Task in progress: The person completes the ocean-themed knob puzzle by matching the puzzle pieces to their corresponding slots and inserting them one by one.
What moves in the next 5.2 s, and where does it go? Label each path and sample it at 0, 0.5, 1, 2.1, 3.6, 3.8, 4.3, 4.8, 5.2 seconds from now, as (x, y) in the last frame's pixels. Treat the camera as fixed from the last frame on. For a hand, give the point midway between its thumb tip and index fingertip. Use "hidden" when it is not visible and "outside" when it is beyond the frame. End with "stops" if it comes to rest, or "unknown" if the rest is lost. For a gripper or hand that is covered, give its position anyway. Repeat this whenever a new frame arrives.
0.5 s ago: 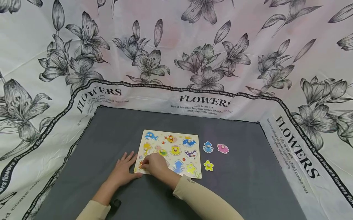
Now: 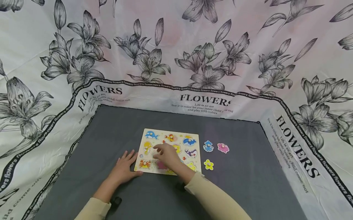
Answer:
pink octopus puzzle piece: (223, 148) (221, 147) (220, 146) (161, 164) stops
blue squid puzzle piece: (208, 146) (208, 146) (208, 146) (208, 146) (208, 147) (206, 148) (201, 149) (194, 153) (191, 155)
right hand: (158, 151) (221, 141) (220, 143) (162, 163) (211, 144) (209, 144) (203, 146) (197, 150) (193, 152)

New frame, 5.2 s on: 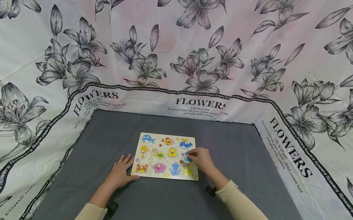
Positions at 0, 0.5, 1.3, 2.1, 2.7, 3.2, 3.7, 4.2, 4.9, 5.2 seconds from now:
blue squid puzzle piece: (188, 158) (182, 162) (174, 169) stops
yellow starfish puzzle piece: (205, 167) (205, 167) (205, 167) (205, 167) (205, 167) (204, 166) (199, 164) (194, 163) (190, 164) (189, 166)
right hand: (189, 155) (184, 160) (176, 167) (176, 167) (205, 161) (207, 166) (202, 164) (196, 162) (192, 163) (191, 164)

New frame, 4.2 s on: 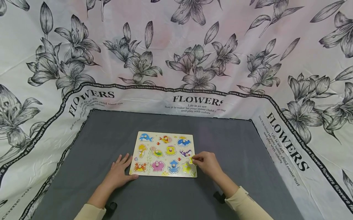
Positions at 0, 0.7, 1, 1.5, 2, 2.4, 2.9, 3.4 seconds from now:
yellow starfish puzzle piece: (192, 161) (188, 162) (187, 164) (187, 166) (186, 166) (186, 167) (186, 167) hidden
right hand: (195, 160) (190, 161) (189, 162) (188, 164) stops

